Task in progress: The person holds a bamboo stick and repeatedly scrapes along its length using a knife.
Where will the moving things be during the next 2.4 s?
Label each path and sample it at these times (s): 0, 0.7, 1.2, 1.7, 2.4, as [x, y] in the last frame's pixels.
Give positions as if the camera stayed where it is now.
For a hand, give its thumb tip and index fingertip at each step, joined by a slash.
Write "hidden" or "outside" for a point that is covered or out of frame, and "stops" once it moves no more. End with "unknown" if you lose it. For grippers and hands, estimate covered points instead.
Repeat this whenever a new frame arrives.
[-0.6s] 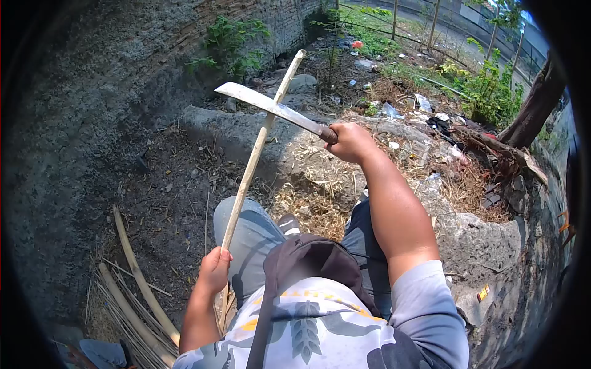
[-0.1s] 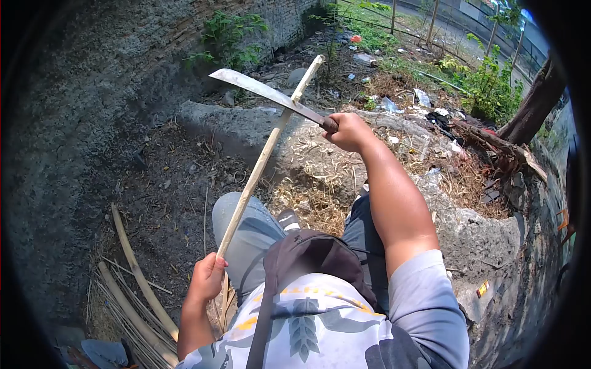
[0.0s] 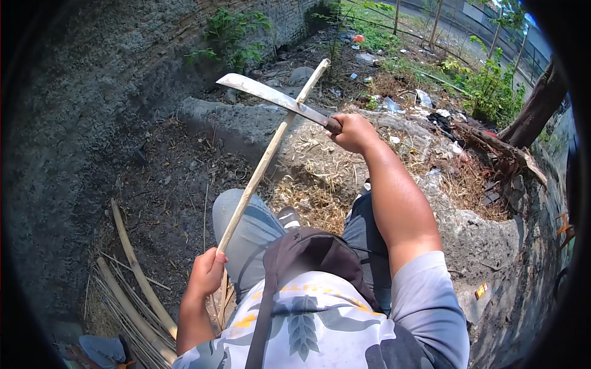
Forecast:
long pale bamboo stick: [260, 171] [254, 177] [254, 175] [252, 164] [244, 166]
machete with dark wooden handle: [284, 101] [288, 111] [258, 163] [359, 89] [246, 157]
left hand: [222, 254]/[225, 265] [215, 256]/[218, 268] [215, 253]/[219, 266] [212, 248]/[216, 262] [216, 231]/[214, 237]
right hand: [334, 136]/[333, 129] [337, 141]/[339, 133] [318, 153]/[314, 149] [349, 119]/[355, 122] [312, 154]/[308, 148]

